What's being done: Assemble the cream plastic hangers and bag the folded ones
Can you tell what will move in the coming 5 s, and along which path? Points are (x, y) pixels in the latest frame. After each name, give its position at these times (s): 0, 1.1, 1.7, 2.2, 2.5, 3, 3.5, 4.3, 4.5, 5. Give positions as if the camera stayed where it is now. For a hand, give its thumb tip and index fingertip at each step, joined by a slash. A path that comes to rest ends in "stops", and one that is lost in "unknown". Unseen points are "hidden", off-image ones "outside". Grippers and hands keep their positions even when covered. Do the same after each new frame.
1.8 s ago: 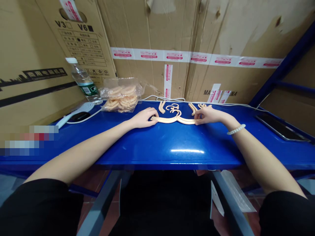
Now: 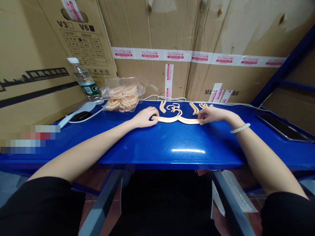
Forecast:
cream plastic hanger arm: (161, 107) (161, 107) (159, 105) (153, 104) (153, 99) (170, 114) (159, 119) (159, 124) (160, 124) (160, 126)
cream plastic hanger hook: (171, 108) (171, 108) (171, 106) (172, 100) (186, 100) (188, 110) (183, 111) stops
left hand: (156, 120)/(158, 119) (158, 110)/(162, 108) (156, 109)/(161, 110) (154, 111)/(157, 112) (157, 107)/(159, 109) (173, 125)/(172, 112) (174, 127)/(166, 126) (175, 129)/(167, 130) stops
right hand: (200, 124)/(200, 122) (193, 108)/(192, 108) (174, 106)/(175, 104) (176, 100)/(178, 100) (187, 109)/(192, 108) (179, 122)/(182, 119) (179, 124)/(178, 124) (178, 124)/(180, 124) (178, 122)/(178, 123) (177, 124)/(178, 124)

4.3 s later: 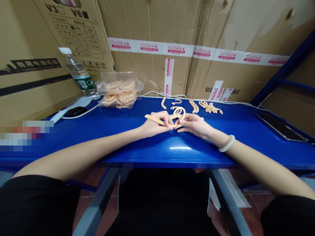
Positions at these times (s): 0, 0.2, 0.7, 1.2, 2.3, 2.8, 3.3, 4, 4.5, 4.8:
cream plastic hanger arm: (158, 121) (159, 122) (160, 124) (160, 123) (160, 122) (159, 113) (160, 112) (158, 110) stops
cream plastic hanger hook: (182, 111) (182, 108) (183, 110) (184, 109) (184, 111) (185, 109) (179, 109) (177, 107) (174, 106) (174, 108)
cream plastic hanger arm: (193, 106) (193, 106) (193, 106) (193, 106) (193, 106) (193, 106) (193, 106) (195, 103) (189, 98) (187, 102)
left hand: (175, 128)/(166, 128) (175, 128)/(166, 129) (176, 128)/(166, 130) (176, 128)/(167, 130) (175, 127)/(167, 129) (174, 124)/(166, 118) (176, 128)/(173, 123) (175, 124)/(173, 120) stops
right hand: (178, 122)/(180, 122) (179, 120)/(178, 121) (177, 123)/(178, 122) (176, 122)/(180, 122) (174, 124)/(181, 122) (175, 122)/(181, 121) (184, 108)/(180, 111) (193, 104)/(191, 104) (192, 102)/(191, 102) (186, 109)/(189, 103)

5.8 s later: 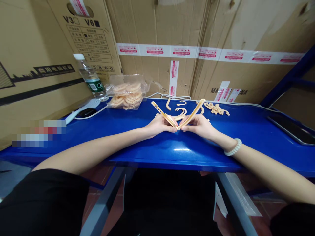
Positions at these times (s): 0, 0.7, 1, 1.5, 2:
cream plastic hanger arm: (163, 115) (163, 112) (158, 109) (165, 114) (170, 117)
cream plastic hanger hook: hidden (175, 109) (172, 103) (185, 103) (183, 111)
cream plastic hanger arm: (193, 113) (190, 109) (200, 114) (197, 119) (193, 120)
left hand: (178, 133)/(177, 126) (180, 127)/(174, 123) (176, 119)/(172, 116) (162, 114)/(161, 111) (162, 121)/(161, 120)
right hand: (180, 130)/(180, 126) (177, 125)/(180, 123) (188, 118)/(190, 118) (200, 120)/(200, 120) (199, 125)/(198, 123)

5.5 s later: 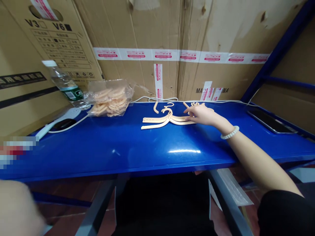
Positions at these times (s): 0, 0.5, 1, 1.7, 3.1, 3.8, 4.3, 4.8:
cream plastic hanger arm: (155, 108) (155, 108) (155, 108) (155, 108) (155, 101) (155, 110) (148, 119) (148, 122)
cream plastic hanger hook: (170, 105) (170, 105) (170, 105) (170, 105) (176, 91) (174, 111) (175, 102) (171, 109)
right hand: (186, 118)/(185, 114) (188, 122)/(189, 121) (188, 120)/(188, 117) (194, 119)/(195, 120) (175, 92)/(176, 96) (175, 108)/(171, 109) (170, 119)/(172, 113) (167, 123)/(168, 122)

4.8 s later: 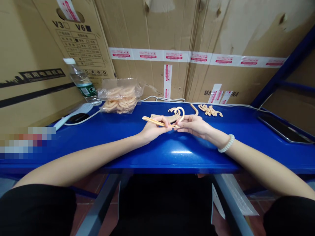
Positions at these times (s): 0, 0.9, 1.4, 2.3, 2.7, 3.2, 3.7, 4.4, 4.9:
cream plastic hanger arm: (157, 122) (158, 124) (160, 117) (159, 115) (158, 114) (156, 115) (155, 115) (157, 119) (158, 116)
cream plastic hanger hook: (181, 111) (182, 113) (180, 115) (169, 113) (168, 112) (177, 113) (171, 112) hidden hidden
cream plastic hanger arm: (195, 109) (195, 109) (195, 109) (194, 107) (196, 99) (186, 97) (187, 105) (183, 114) (185, 116)
left hand: (173, 128)/(166, 128) (177, 131)/(166, 132) (174, 130)/(168, 121) (176, 129)/(169, 124) (174, 128)/(170, 125) (173, 127)/(172, 121) (174, 128)/(171, 123) (175, 133)/(172, 129) (175, 131)/(170, 127)
right hand: (175, 124)/(176, 123) (172, 128)/(178, 124) (172, 129)/(175, 125) (197, 113)/(194, 114) (201, 94)/(200, 94) (186, 111)/(188, 106) (179, 119)/(180, 117) (175, 128)/(175, 123) (175, 132)/(176, 125)

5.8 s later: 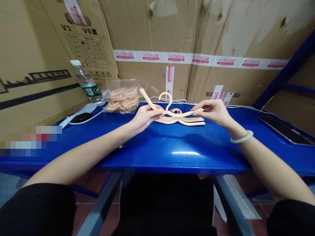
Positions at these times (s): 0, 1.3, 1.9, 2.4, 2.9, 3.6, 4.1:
cream plastic folding hanger: (178, 121) (176, 117) (177, 116) stops
cream plastic hanger arm: (150, 103) (165, 113) stops
cream plastic hanger hook: (167, 96) (177, 105) stops
left hand: (164, 111)/(161, 109) (158, 117)/(160, 118) (159, 119)/(161, 116) (161, 120)/(162, 117) (162, 123)/(163, 117) stops
right hand: (193, 114)/(193, 111) (196, 118)/(196, 118) (198, 113)/(197, 115) (211, 113)/(208, 109) (208, 116)/(201, 112) (198, 115)/(195, 115) (197, 116)/(194, 117)

